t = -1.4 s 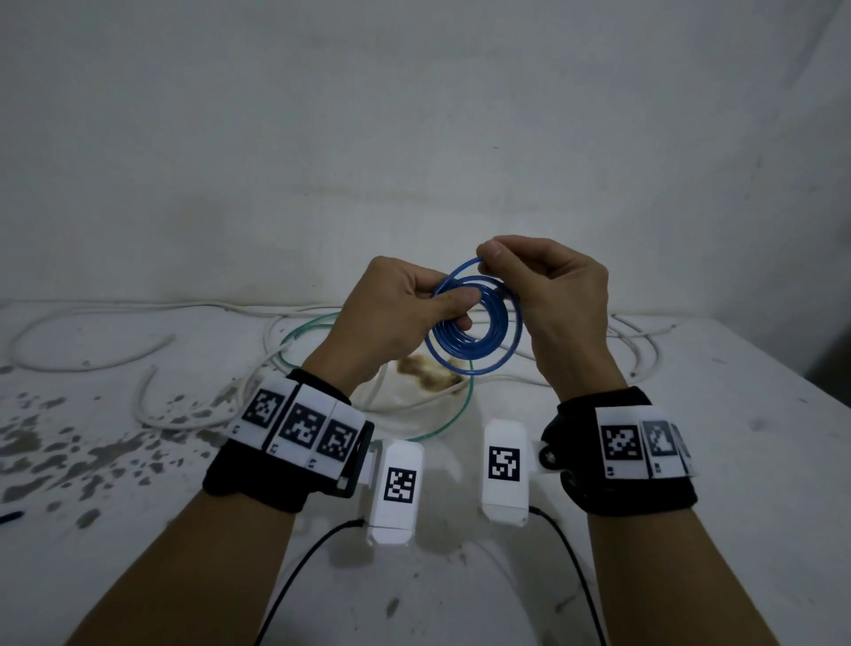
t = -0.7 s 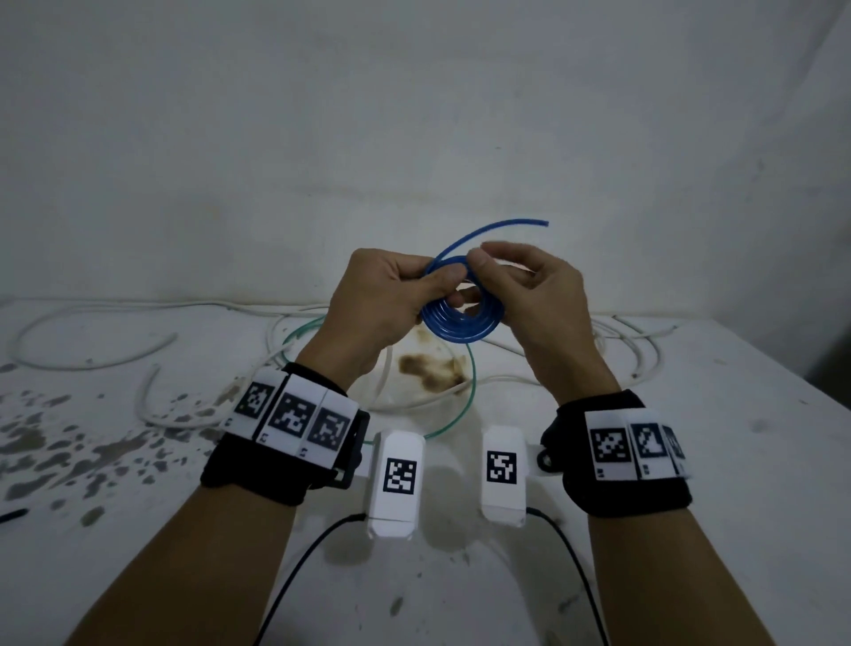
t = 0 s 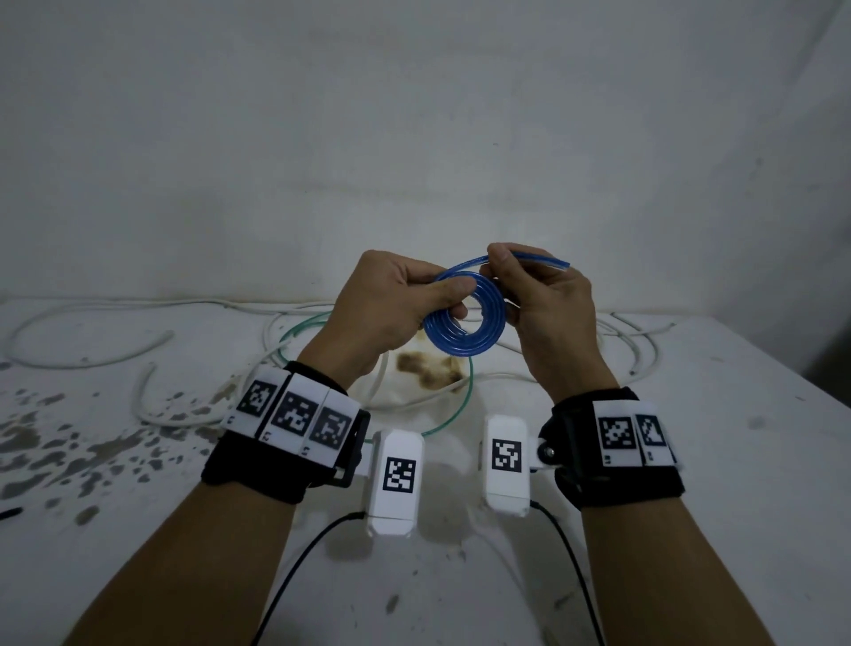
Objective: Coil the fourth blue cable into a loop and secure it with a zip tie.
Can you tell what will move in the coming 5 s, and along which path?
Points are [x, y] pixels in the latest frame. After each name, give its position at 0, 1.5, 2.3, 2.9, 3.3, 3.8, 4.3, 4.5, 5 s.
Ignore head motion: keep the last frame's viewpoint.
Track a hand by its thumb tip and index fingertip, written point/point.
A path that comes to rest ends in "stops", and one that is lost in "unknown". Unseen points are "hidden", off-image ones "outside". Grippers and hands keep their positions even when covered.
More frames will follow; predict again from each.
blue cable: [464, 313] [409, 254] outside outside outside outside [201, 643] [222, 633] outside
black zip tie: hidden hidden hidden hidden outside outside [265, 529] [294, 527] [154, 526]
left hand: [469, 278]/[470, 282] [391, 227]/[404, 237] outside outside outside outside/[37, 481] [224, 572]/[257, 535] [229, 581]/[265, 574] [96, 563]/[151, 547]
right hand: [496, 252]/[489, 252] [433, 261]/[447, 247] outside outside outside [58, 629]/outside [332, 456]/[358, 465] [281, 547]/[253, 583] [179, 597]/[146, 561]

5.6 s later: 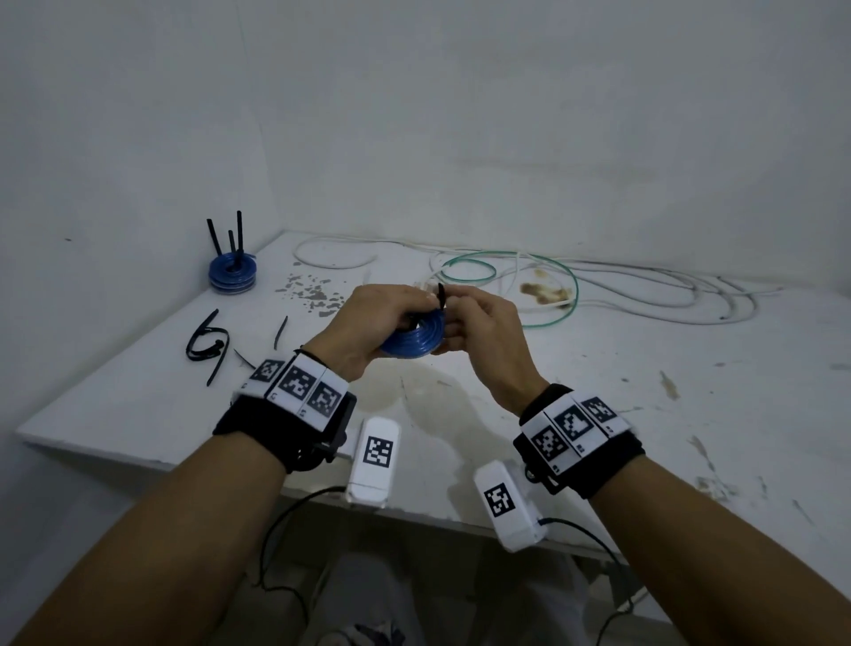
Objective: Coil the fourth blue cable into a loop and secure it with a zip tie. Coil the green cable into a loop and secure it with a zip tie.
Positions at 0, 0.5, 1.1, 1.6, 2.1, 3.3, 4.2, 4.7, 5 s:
blue cable: [414, 332] [424, 347] [432, 352] [381, 327] [326, 298] hidden [237, 259] stops
black zip tie: [441, 296] [446, 310] [459, 300] [407, 275] [328, 241] [223, 211] [227, 221] stops
green cable: [508, 282] [508, 282] [508, 282] [508, 282] [508, 282] [508, 282] [506, 269] [559, 225] [501, 221]
left hand: [434, 295]/[440, 303] [430, 301]/[442, 315] [445, 314]/[455, 317] [385, 282]/[398, 298] [302, 301]/[305, 304] [260, 232]/[235, 238] [501, 309]/[507, 321] [441, 246]/[457, 245] [479, 265]/[495, 263]
right hand: [449, 301]/[428, 300] [453, 279]/[449, 310] [461, 263]/[471, 301] [418, 236]/[420, 278] [328, 302]/[336, 307] [352, 276]/[363, 291] [530, 303]/[518, 301] [669, 260]/[671, 239] [511, 287]/[508, 268]

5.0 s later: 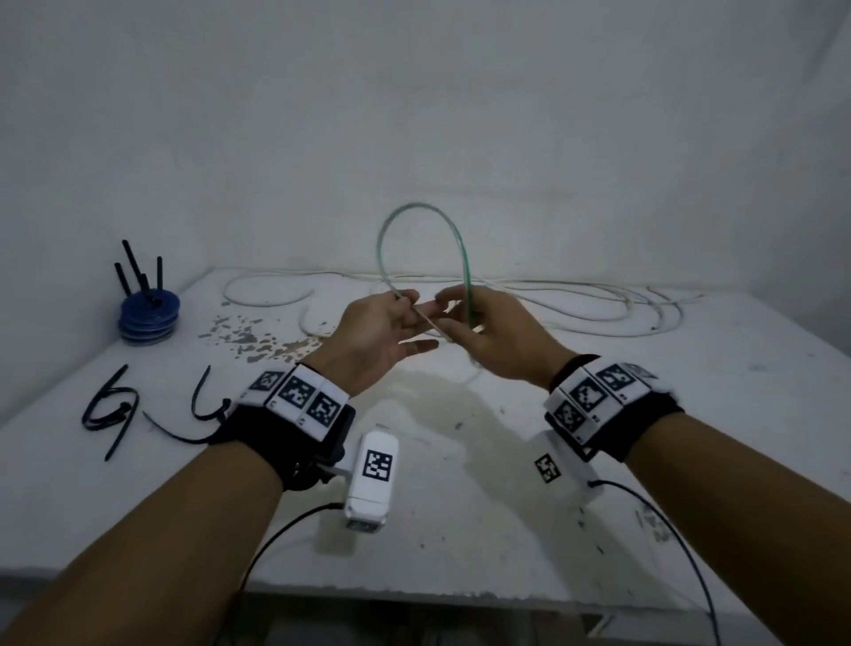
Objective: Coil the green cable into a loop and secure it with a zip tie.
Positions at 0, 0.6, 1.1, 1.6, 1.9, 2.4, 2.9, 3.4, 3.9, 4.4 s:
green cable: [428, 253] [420, 309] [432, 323] [439, 360] [435, 364] [432, 367] [435, 373] [436, 361] [460, 386] [459, 379]
left hand: [407, 301]/[422, 298] [373, 300]/[373, 303] [423, 351]/[425, 351] [408, 354]/[406, 341] [412, 365]/[412, 349] [402, 349]/[413, 347] [399, 359]/[410, 347] [398, 352]/[398, 342] [418, 341]/[421, 343] [408, 314]/[409, 310]
right hand: [442, 322]/[438, 301] [429, 304]/[419, 318] [410, 312]/[436, 297] [410, 302]/[398, 302] [406, 307]/[396, 315] [404, 333]/[398, 316] [400, 331]/[393, 322] [411, 322]/[406, 319] [422, 330]/[424, 341] [423, 325]/[442, 340]

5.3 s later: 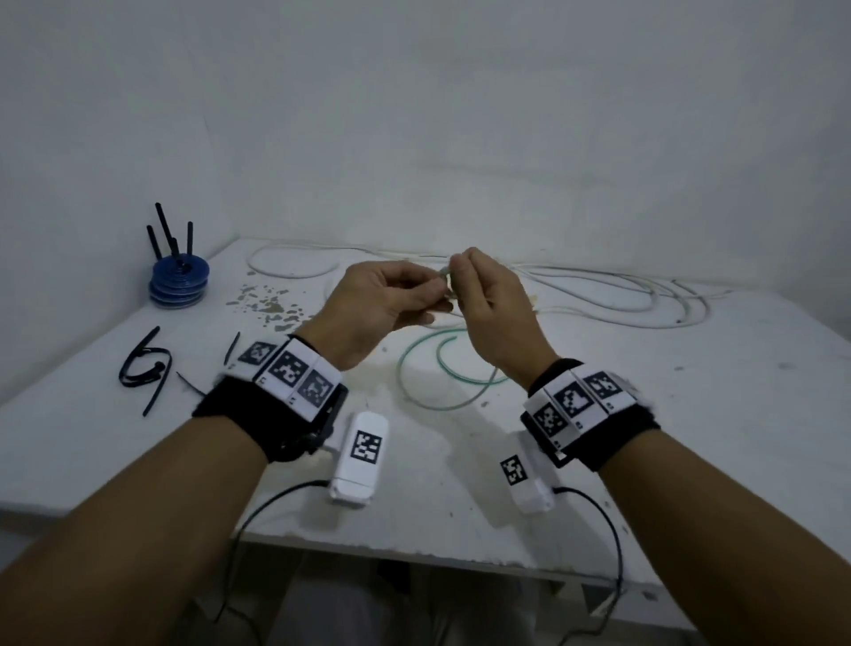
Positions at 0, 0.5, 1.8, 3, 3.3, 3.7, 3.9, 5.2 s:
green cable: [449, 344] [446, 336] [443, 287] [444, 281] [442, 300] [440, 326] [447, 288] [443, 330]
left hand: [441, 284]/[447, 281] [437, 286]/[440, 280] [431, 263]/[439, 260] [430, 267]/[439, 265] [428, 280]/[430, 280] [420, 307]/[423, 298] [436, 267]/[437, 258] [427, 275]/[438, 274]
right hand: [456, 257]/[459, 292] [453, 245]/[451, 284] [454, 262]/[446, 285] [452, 263]/[450, 291] [436, 273]/[450, 299] [464, 280]/[470, 309] [454, 277]/[453, 289] [435, 257]/[442, 288]

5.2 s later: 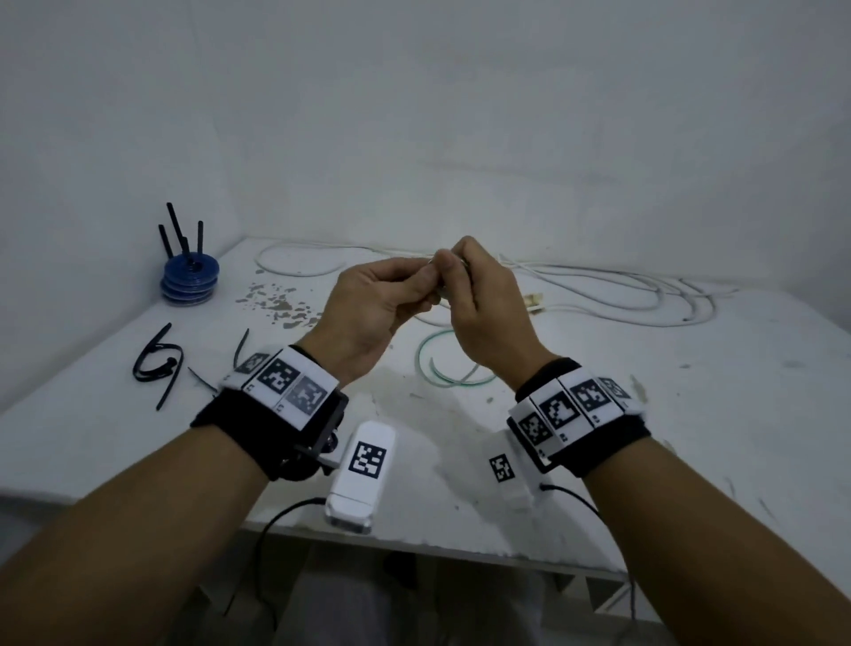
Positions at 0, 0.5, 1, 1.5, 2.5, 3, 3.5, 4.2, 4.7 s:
green cable: [449, 326] [446, 289] [441, 257] [447, 261] [435, 264] [436, 274] [434, 264] [431, 292] [436, 260]
left hand: [434, 272]/[444, 270] [430, 287]/[438, 281] [427, 260]/[440, 256] [429, 262]/[437, 259] [427, 265]/[435, 266] [426, 281]/[435, 282] [420, 270]/[431, 272] [418, 283]/[423, 288] [428, 263]/[435, 264]
right hand: [441, 254]/[449, 284] [441, 264]/[439, 292] [445, 240]/[430, 266] [453, 238]/[432, 262] [439, 239]/[427, 274] [444, 240]/[422, 276] [438, 236]/[433, 273] [427, 259]/[421, 292] [446, 237]/[441, 271]

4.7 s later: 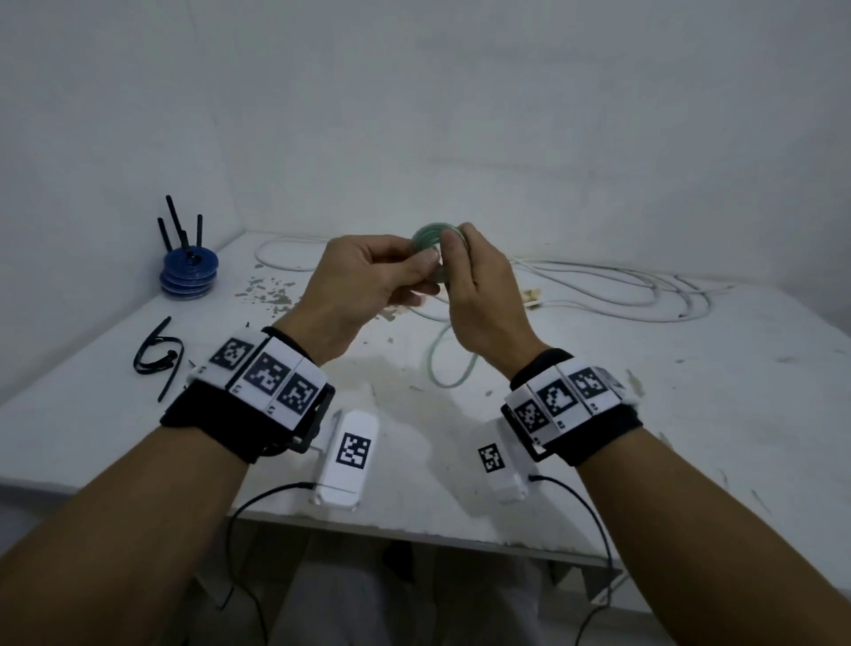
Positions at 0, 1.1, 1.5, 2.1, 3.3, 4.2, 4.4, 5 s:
green cable: [437, 253] [458, 261] [448, 294] [444, 315] [446, 332] [444, 298] stops
left hand: [429, 256]/[436, 257] [409, 259]/[390, 252] [412, 252]/[413, 234] [433, 303]/[441, 272] [447, 328]/[435, 293] [447, 290]/[425, 268] [440, 293]/[421, 273] [432, 294]/[419, 278]
right hand: [448, 230]/[442, 264] [479, 236]/[462, 277] [455, 269]/[446, 309] [446, 281]/[436, 318] [444, 283]/[458, 306] [466, 275]/[452, 293] [459, 282]/[449, 284] [447, 277]/[454, 305]

